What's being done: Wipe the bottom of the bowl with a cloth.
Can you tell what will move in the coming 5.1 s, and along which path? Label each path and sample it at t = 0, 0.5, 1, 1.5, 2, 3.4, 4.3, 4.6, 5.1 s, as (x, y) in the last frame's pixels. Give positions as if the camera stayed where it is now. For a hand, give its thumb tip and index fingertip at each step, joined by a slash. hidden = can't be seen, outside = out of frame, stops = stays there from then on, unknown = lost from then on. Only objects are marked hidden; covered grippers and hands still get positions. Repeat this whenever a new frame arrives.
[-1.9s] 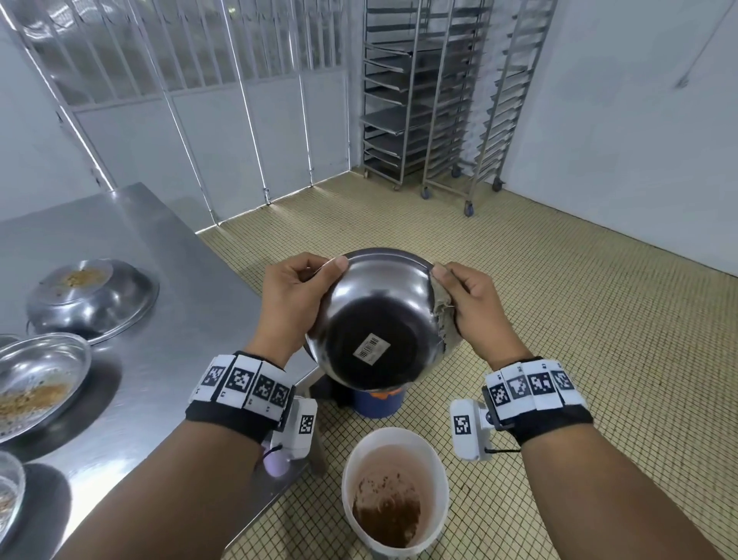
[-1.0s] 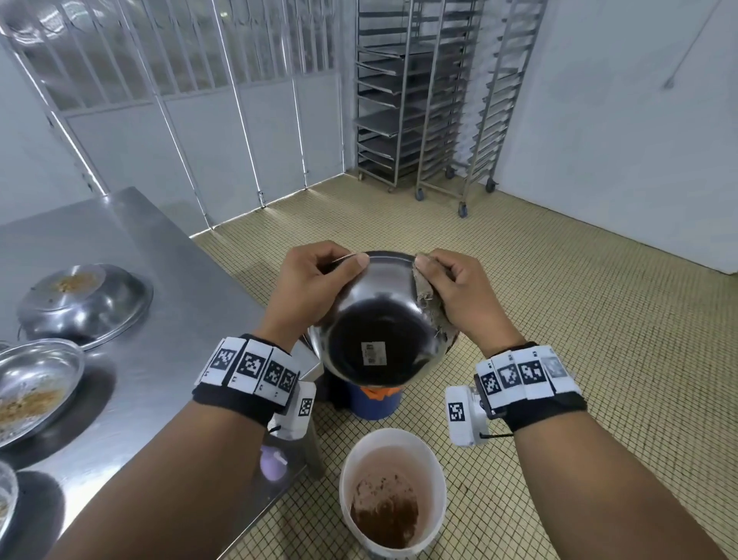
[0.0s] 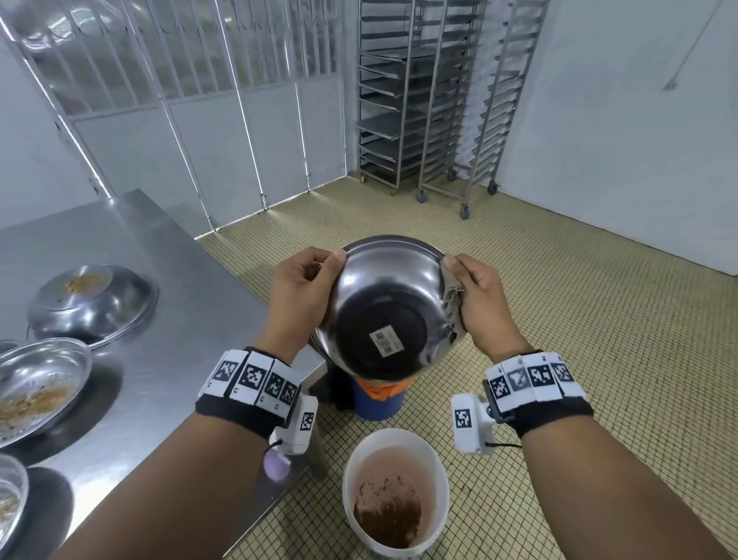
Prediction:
steel bowl with barcode sticker: (387, 308) (386, 325) (381, 316) (388, 323) (395, 318) (388, 302) (398, 319) (399, 328) (401, 329)
gray-brown cloth: (454, 303) (438, 304) (447, 307) (435, 296) (445, 297) (442, 298) (416, 274) (401, 298) (401, 365)
left hand: (339, 251)/(343, 265) (372, 264)/(365, 271) (352, 253)/(348, 265) (369, 265)/(365, 272) (365, 259)/(364, 268) (335, 246)/(340, 253) (347, 306)/(363, 283) (350, 311)/(362, 276) (350, 314)/(363, 287)
right hand: (445, 256)/(437, 281) (428, 267)/(425, 291) (440, 265)/(432, 287) (423, 261)/(422, 282) (431, 255)/(426, 277) (442, 247)/(442, 284) (423, 233)/(429, 268) (390, 264)/(391, 271) (380, 345)/(381, 330)

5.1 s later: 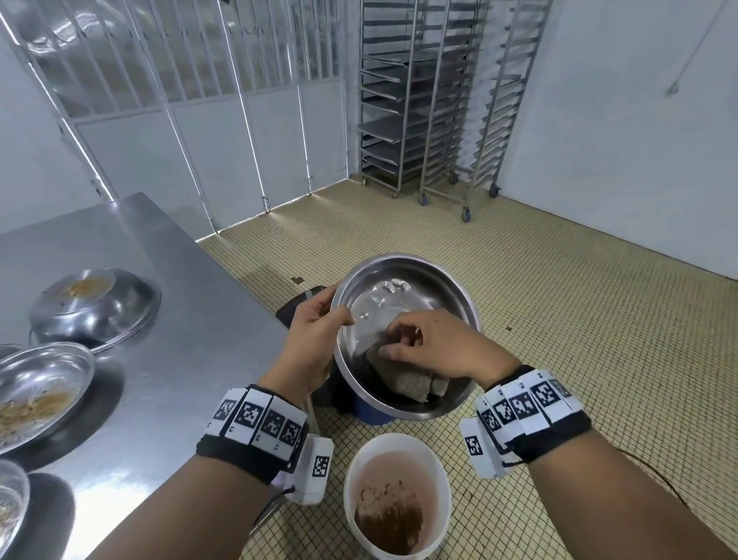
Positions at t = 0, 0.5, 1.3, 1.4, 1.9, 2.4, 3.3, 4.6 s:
steel bowl with barcode sticker: (405, 336) (404, 352) (412, 351) (408, 351) (402, 337) (426, 329) (415, 331) (400, 342)
gray-brown cloth: (405, 373) (394, 351) (378, 355) (379, 359) (392, 354) (396, 332) (409, 341) (469, 250)
left hand: (354, 321)/(367, 294) (354, 331)/(370, 304) (359, 318)/(370, 302) (358, 318)/(368, 302) (356, 307)/(370, 293) (376, 301)/(391, 292) (378, 296)/(393, 292) (360, 307)/(376, 307)
right hand: (384, 352)/(385, 337) (401, 336)/(394, 329) (381, 385)/(383, 327) (394, 393)/(393, 331) (401, 376)/(385, 354) (401, 336)/(392, 307) (421, 357)/(415, 323) (483, 250)/(470, 240)

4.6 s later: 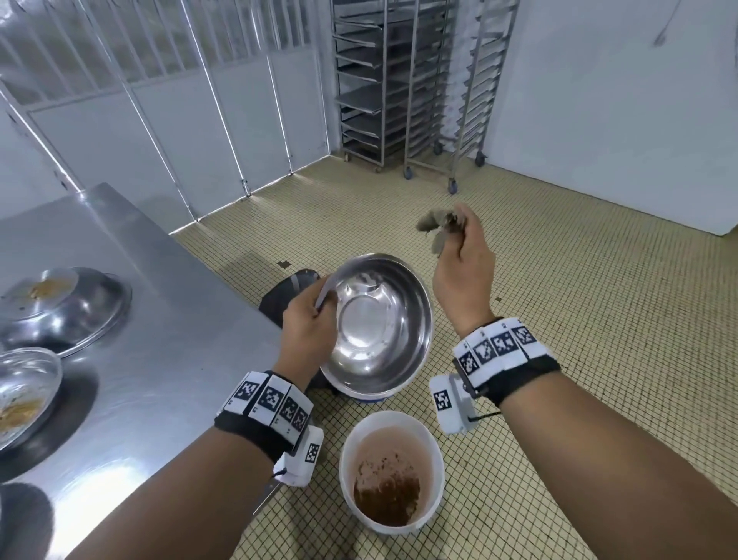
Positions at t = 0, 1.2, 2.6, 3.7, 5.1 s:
steel bowl with barcode sticker: (374, 326) (378, 315) (376, 310) (380, 316) (370, 302)
gray-brown cloth: (439, 225) (431, 295) (430, 285) (431, 277) (428, 273)
left hand: (330, 292)/(347, 292) (328, 282)/(343, 279) (321, 266)/(337, 274) (325, 276)/(331, 285) (317, 249)/(331, 251)
right hand: (454, 224)/(440, 213) (426, 267)/(432, 282) (431, 261)/(432, 260) (427, 255)/(427, 260) (423, 251)/(422, 257)

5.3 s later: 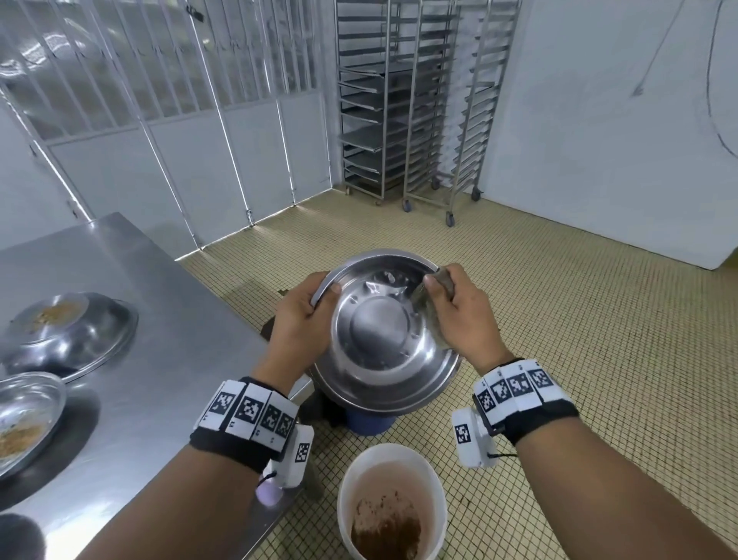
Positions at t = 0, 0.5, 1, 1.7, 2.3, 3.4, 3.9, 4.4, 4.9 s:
gray-brown cloth: (432, 292) (430, 303) (432, 304) (418, 286) (422, 289) (422, 290) (431, 302) stops
left hand: (334, 283)/(348, 286) (330, 282)/(343, 285) (324, 282)/(330, 284) (335, 286)/(345, 284) (325, 281)/(335, 282) (323, 284)/(333, 285) (333, 291)/(336, 287) (322, 277)/(333, 271) (321, 280)/(333, 277)
right hand: (428, 276)/(432, 285) (425, 276)/(429, 283) (433, 277)/(431, 285) (411, 276)/(418, 276) (403, 291)/(417, 284) (408, 291)/(415, 284) (418, 297)/(425, 294) stops

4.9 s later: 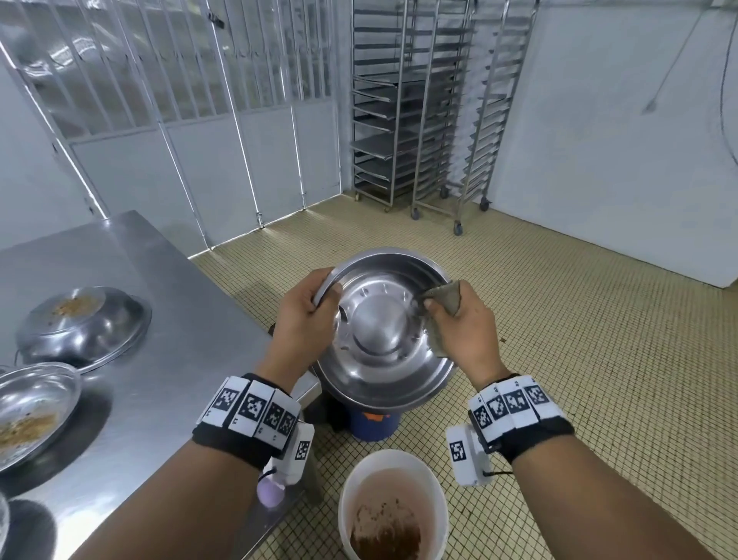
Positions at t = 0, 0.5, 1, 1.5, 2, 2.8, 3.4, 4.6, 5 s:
gray-brown cloth: (438, 308) (438, 293) (441, 296) (434, 302) (437, 299) (436, 309) (440, 304) (438, 269) (440, 288)
left hand: (337, 282)/(350, 280) (342, 291)/(355, 287) (342, 292)/(348, 294) (339, 282)/(351, 279) (334, 283)/(348, 280) (329, 279)/(343, 279) (332, 286)/(345, 285) (340, 277)/(356, 278) (330, 278)/(337, 271)
right hand: (429, 299)/(433, 296) (426, 294)/(432, 291) (430, 293)/(435, 290) (424, 298)/(429, 293) (426, 293)/(433, 290) (428, 299)/(433, 295) (432, 295)/(436, 293) (427, 272)/(436, 268) (434, 281)/(438, 274)

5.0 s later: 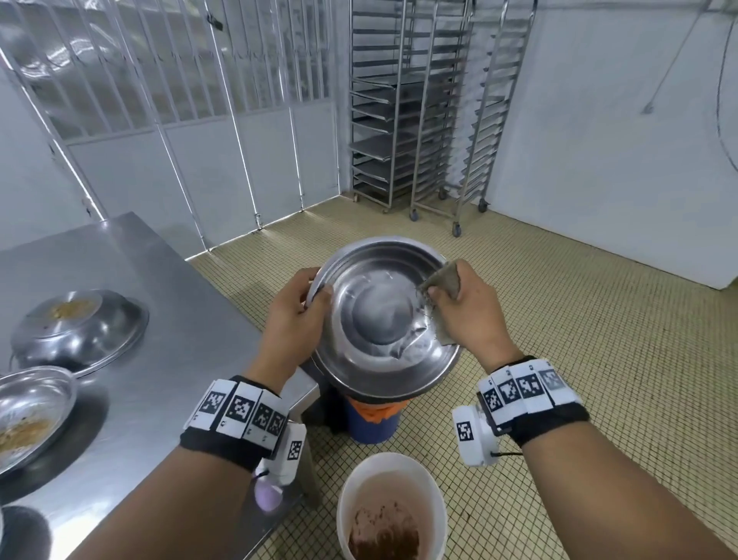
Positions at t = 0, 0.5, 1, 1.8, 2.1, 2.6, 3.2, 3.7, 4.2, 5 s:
steel bowl with barcode sticker: (384, 320) (374, 325) (379, 324) (378, 340) (380, 348) (384, 347) (377, 340) (382, 331) (344, 324) (146, 410)
gray-brown cloth: (439, 292) (430, 309) (432, 303) (423, 285) (420, 289) (422, 286) (419, 287) (423, 274) (399, 300) (214, 370)
left hand: (328, 282)/(335, 275) (323, 281)/(335, 276) (325, 285)/(339, 278) (343, 284)/(356, 281) (346, 294)/(356, 292) (343, 294)/(355, 290) (343, 282)/(356, 276) (336, 279)/(348, 277) (281, 304)/(291, 291) (65, 435)/(68, 433)
right hand: (433, 285)/(437, 278) (424, 299)/(430, 294) (425, 293)/(430, 288) (412, 293)/(415, 286) (410, 295)/(420, 289) (413, 291)/(420, 281) (414, 292)/(415, 285) (414, 282)/(420, 274) (387, 297)/(396, 289) (204, 366)/(217, 358)

